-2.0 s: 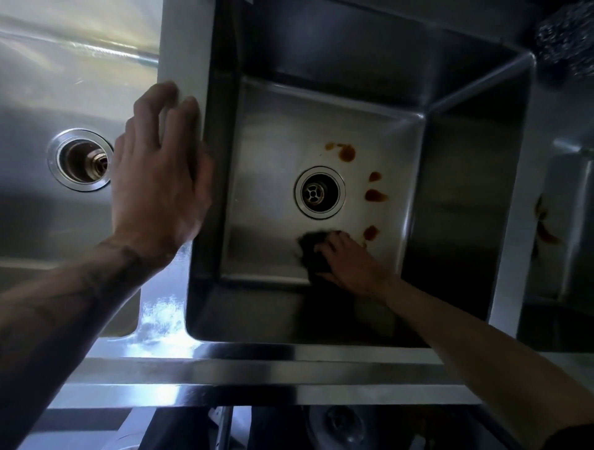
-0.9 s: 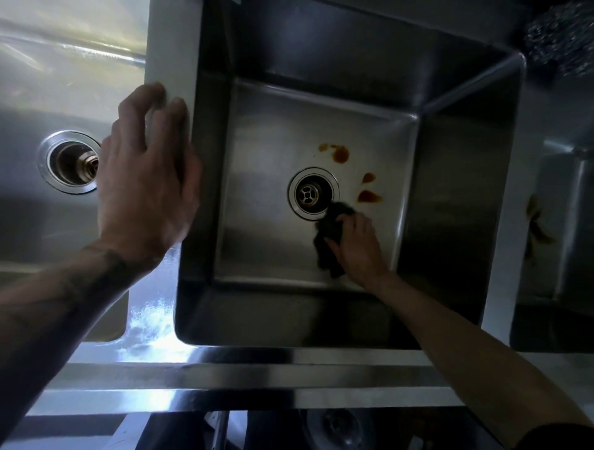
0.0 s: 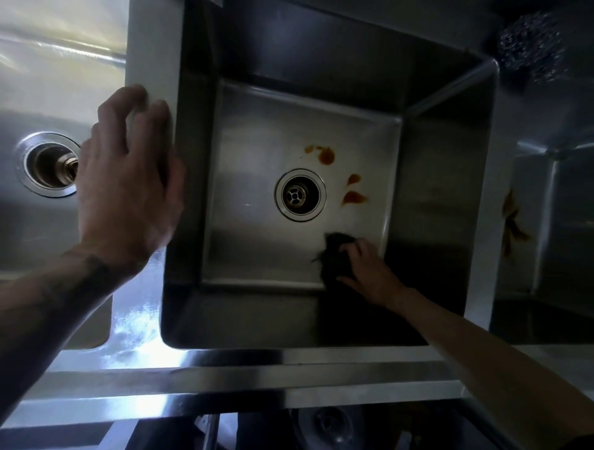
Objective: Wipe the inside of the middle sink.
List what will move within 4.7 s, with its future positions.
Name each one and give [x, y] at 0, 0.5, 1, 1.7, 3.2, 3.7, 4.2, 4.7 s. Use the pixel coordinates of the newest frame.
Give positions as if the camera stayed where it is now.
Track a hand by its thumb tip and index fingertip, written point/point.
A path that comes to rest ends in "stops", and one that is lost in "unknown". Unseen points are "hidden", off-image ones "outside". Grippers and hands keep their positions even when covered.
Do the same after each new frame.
dark green cloth: [337, 260] [311, 249] [351, 222] [337, 213] [346, 186] [347, 157] [291, 163] [270, 172]
right hand: [340, 278]/[345, 250] [315, 260]/[317, 235] [351, 223]/[369, 211] [334, 212]/[346, 195] [342, 185]/[357, 171] [348, 152]/[368, 149] [289, 167]/[300, 148] [270, 179]/[274, 158]

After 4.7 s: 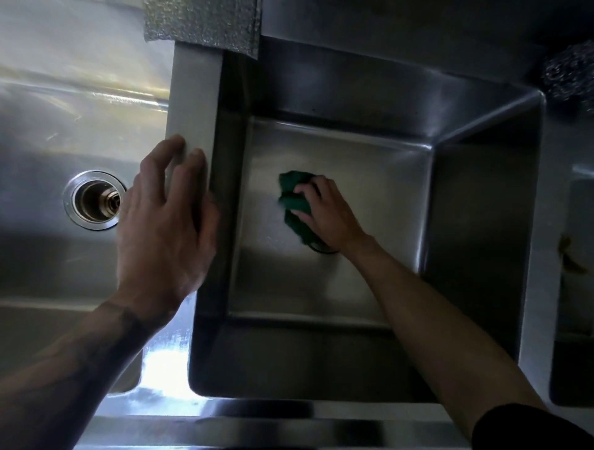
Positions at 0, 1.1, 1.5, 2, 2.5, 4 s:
dark green cloth: [297, 204] [344, 158] [253, 162] [242, 159] [234, 123] [235, 193]
left hand: [202, 193]/[194, 158] [200, 194]/[193, 158] [202, 192]/[192, 157] [202, 193]/[193, 158] [197, 191]/[195, 158] [188, 192]/[194, 158]
right hand: [298, 211]/[302, 189] [339, 160]/[363, 148] [250, 158]/[266, 137] [231, 121]/[251, 121] [226, 84]/[235, 92] [226, 172]/[233, 170]

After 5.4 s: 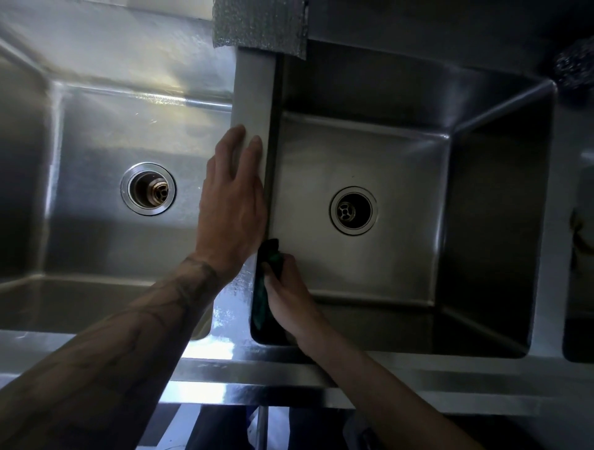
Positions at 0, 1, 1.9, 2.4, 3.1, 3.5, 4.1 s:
dark green cloth: [265, 278] [283, 122] [275, 279] [298, 317] [312, 314] [336, 319] [350, 313]
left hand: [252, 171]/[255, 145] [253, 172]/[253, 145] [248, 176]/[250, 143] [257, 300]/[239, 263] [266, 315]/[240, 279] stops
right hand: [265, 266]/[265, 264] [279, 105]/[283, 104] [277, 282]/[275, 259] [280, 315]/[274, 304] [310, 314]/[308, 307] [331, 319]/[325, 311] [346, 317]/[337, 305]

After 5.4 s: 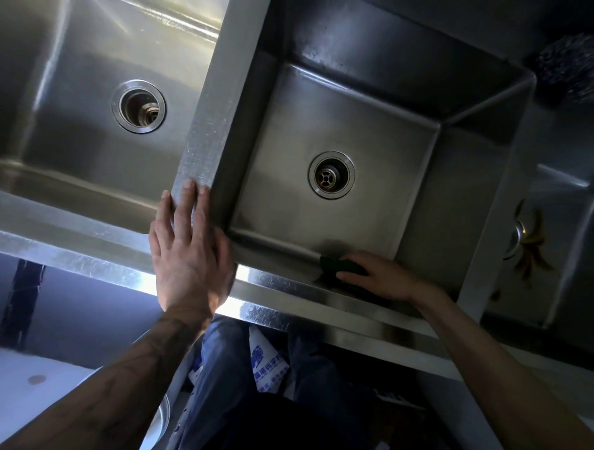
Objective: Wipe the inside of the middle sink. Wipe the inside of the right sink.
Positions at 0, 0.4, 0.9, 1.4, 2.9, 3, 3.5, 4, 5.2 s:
dark green cloth: [345, 275] [364, 282] [383, 286] [292, 260] [303, 259] [342, 273] [337, 234] [393, 246] [429, 246]
left hand: [215, 229]/[194, 187] [216, 230]/[195, 187] [216, 230]/[195, 188] [215, 230]/[195, 188] [214, 231]/[195, 190] [215, 230]/[196, 189] [327, 231]/[324, 218] [399, 238]/[376, 232] [439, 230]/[432, 239]
right hand: [340, 276]/[339, 269] [358, 283]/[359, 279] [374, 286]/[377, 284] [273, 245]/[283, 245] [296, 256]/[296, 249] [336, 267]/[339, 255] [332, 236]/[338, 218] [480, 264]/[500, 250] [504, 249]/[505, 247]

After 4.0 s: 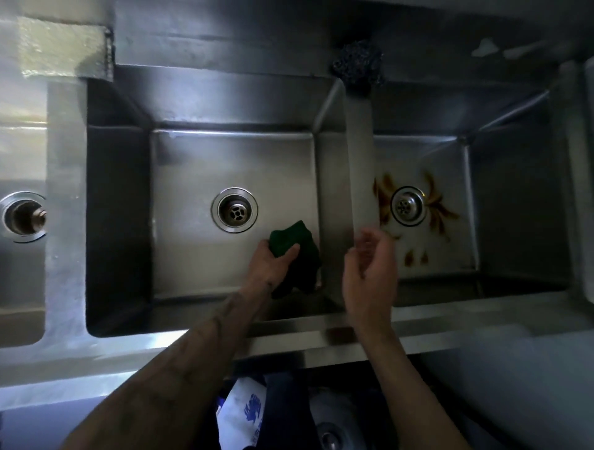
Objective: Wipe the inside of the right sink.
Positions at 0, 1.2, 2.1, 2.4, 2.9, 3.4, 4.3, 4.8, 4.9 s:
dark green cloth: [298, 255] [330, 242] [334, 210] [331, 210] [337, 179] [335, 167] [333, 132] [318, 141] [319, 153]
left hand: [299, 247]/[281, 248] [332, 226]/[332, 236] [333, 196]/[332, 208] [330, 193]/[329, 204] [336, 166]/[335, 179] [331, 157]/[331, 165] [335, 110]/[334, 121] [324, 131]/[311, 130] [323, 147]/[314, 150]
right hand: [351, 248]/[359, 231] [376, 225]/[381, 222] [376, 225]/[382, 218] stops

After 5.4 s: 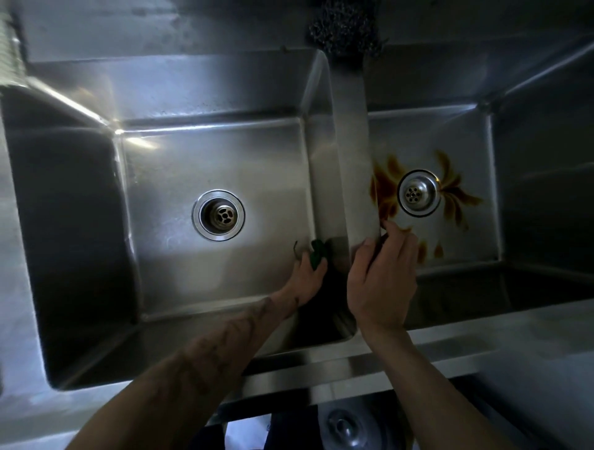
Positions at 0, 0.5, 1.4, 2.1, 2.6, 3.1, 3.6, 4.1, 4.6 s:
dark green cloth: [321, 264] [334, 241] [341, 200] [383, 152] [399, 198] [413, 146] [372, 143] [360, 158] [369, 146]
left hand: [327, 260]/[315, 260] [336, 223]/[338, 230] [351, 178]/[342, 195] [305, 195]/[311, 202] [329, 166]/[337, 177] [343, 166]/[327, 170] [352, 158]/[337, 173] [346, 145]/[323, 154] [347, 140]/[332, 158]
right hand: [373, 239]/[383, 225] [374, 238]/[385, 225] [390, 242]/[399, 226] [377, 159]/[395, 146] [396, 209]/[405, 186] [417, 144]/[420, 138] [384, 125]/[386, 113] [361, 155]/[369, 144] [372, 131]/[387, 125]

